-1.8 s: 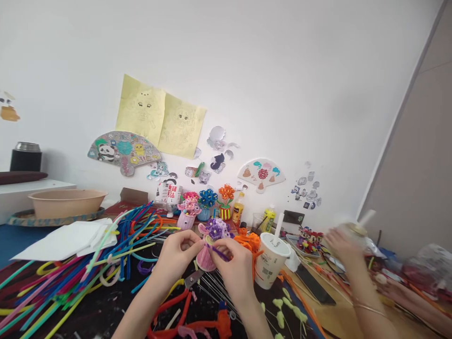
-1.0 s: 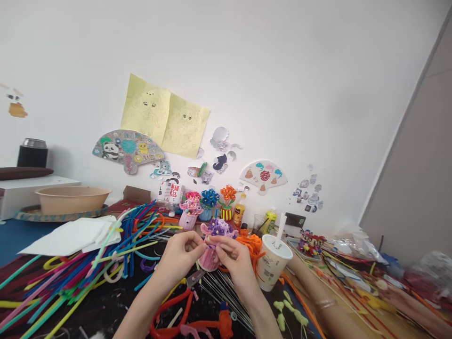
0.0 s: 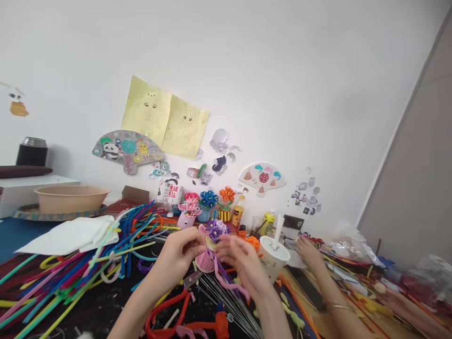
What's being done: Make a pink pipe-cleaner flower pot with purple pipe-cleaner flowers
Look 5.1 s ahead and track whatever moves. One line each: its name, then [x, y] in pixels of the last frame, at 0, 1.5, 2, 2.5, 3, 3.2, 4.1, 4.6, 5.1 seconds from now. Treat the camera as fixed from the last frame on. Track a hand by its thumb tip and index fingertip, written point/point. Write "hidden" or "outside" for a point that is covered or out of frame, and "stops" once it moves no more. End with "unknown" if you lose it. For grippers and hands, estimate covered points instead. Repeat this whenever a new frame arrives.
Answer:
pink and purple pipe-cleaner pair: [221, 276] [227, 274] [209, 256] [197, 265] [195, 275] [196, 277] [235, 265] [200, 288] [216, 251]
right hand: [233, 242]/[223, 237] [218, 246]/[212, 251] [209, 255]/[205, 251] [210, 268]/[199, 263] [199, 274]/[193, 276] [199, 274]/[193, 280] [200, 284]/[192, 285] [190, 289]/[190, 295] [216, 254]/[211, 254]

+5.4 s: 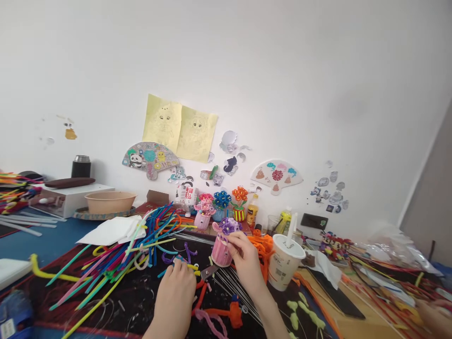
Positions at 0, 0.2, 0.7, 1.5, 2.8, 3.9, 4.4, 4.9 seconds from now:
scissors with red and yellow handles: [203, 275] [204, 274] [190, 229] [205, 231] [211, 242] [207, 239] [208, 239] [193, 232]
pink and purple pipe-cleaner pair: [225, 240] [229, 239] [231, 238] [220, 239] [223, 288] [214, 282] [213, 283] [210, 261]
left hand: [185, 285]/[190, 281] [182, 283]/[190, 283] [188, 248]/[179, 257] [222, 243]/[213, 237] [229, 261]/[222, 260] [226, 257]/[214, 257] [228, 262]/[222, 260] [211, 250]/[202, 246]
right hand: [228, 242]/[222, 241] [233, 239]/[226, 242] [234, 236]/[227, 240] [221, 243]/[220, 224] [231, 244]/[229, 253] [227, 250]/[227, 256] [232, 243]/[232, 250] [244, 234]/[246, 246]

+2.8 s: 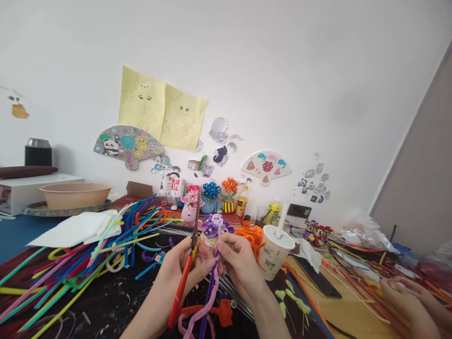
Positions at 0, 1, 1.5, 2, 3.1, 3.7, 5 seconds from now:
scissors with red and yellow handles: [194, 245] [189, 241] [191, 241] [169, 235] [187, 237] [185, 244] [196, 240]
pink and purple pipe-cleaner pair: [209, 295] [198, 288] [197, 289] [195, 263] [204, 252] [206, 245] [217, 234]
left hand: [216, 262]/[209, 260] [213, 258]/[199, 257] [216, 263]/[208, 261] [195, 250]/[185, 246] [203, 256]/[189, 254] [200, 250]/[186, 255] [203, 257]/[195, 254]
right hand: [219, 242]/[217, 252] [214, 249]/[214, 255] [220, 241]/[220, 248] [234, 230]/[236, 242] [215, 250]/[216, 251] [216, 244]/[215, 236] [230, 228]/[225, 234]

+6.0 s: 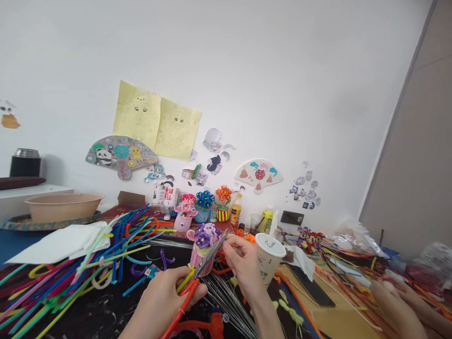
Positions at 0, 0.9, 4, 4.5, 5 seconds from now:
scissors with red and yellow handles: [197, 270] [197, 272] hidden hidden [146, 268]
pink and purple pipe-cleaner pair: [220, 240] [220, 241] [191, 248] [189, 251] [175, 280]
right hand: [223, 243]/[220, 250] [223, 244]/[219, 250] [179, 243]/[176, 255] [179, 244]/[172, 255] [179, 270]/[173, 275]

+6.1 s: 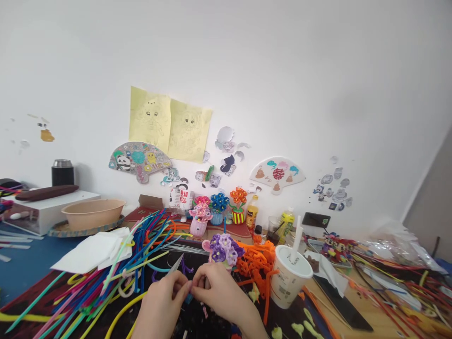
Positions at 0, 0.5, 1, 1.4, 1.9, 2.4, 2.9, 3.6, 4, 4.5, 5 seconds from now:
pink pipe-cleaner pot with purple flowers: [222, 257] [222, 257] [219, 262] [213, 264] [214, 265] [215, 264] [217, 262] [220, 263] [220, 261] [216, 262] [214, 263]
pink and purple pipe-cleaner pair: [194, 287] [202, 307] stops
left hand: [187, 283]/[190, 295] [192, 253]/[194, 261] [207, 259]/[208, 257] [203, 251]/[207, 250] [201, 249]/[205, 250] [203, 251]/[207, 250] [209, 252]/[210, 244] [217, 264]/[218, 239] [217, 262]/[217, 240] [215, 251]/[213, 244] [216, 252]/[213, 253]
right hand: [193, 290]/[191, 295] [240, 289]/[243, 287] [216, 279]/[225, 258] [215, 279]/[221, 259] [215, 280]/[223, 257] [215, 279]/[224, 256] [216, 276]/[227, 255] [217, 270]/[227, 254] [217, 270]/[227, 253] [214, 276]/[224, 254] [213, 278]/[223, 254]

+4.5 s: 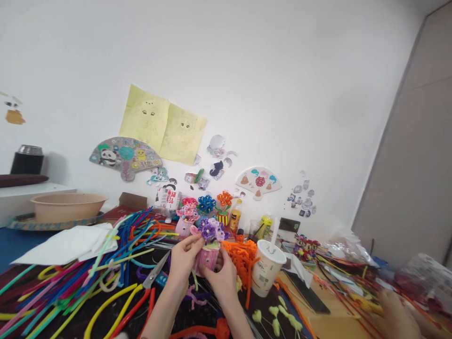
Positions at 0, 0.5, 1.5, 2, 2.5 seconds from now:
pink pipe-cleaner pot with purple flowers: [209, 247] [208, 248] [209, 247] [209, 251] [208, 257]
left hand: [207, 239]/[204, 237] [208, 241]/[204, 245] [201, 246]/[200, 250] [200, 245]/[199, 249] [201, 249]/[199, 257]

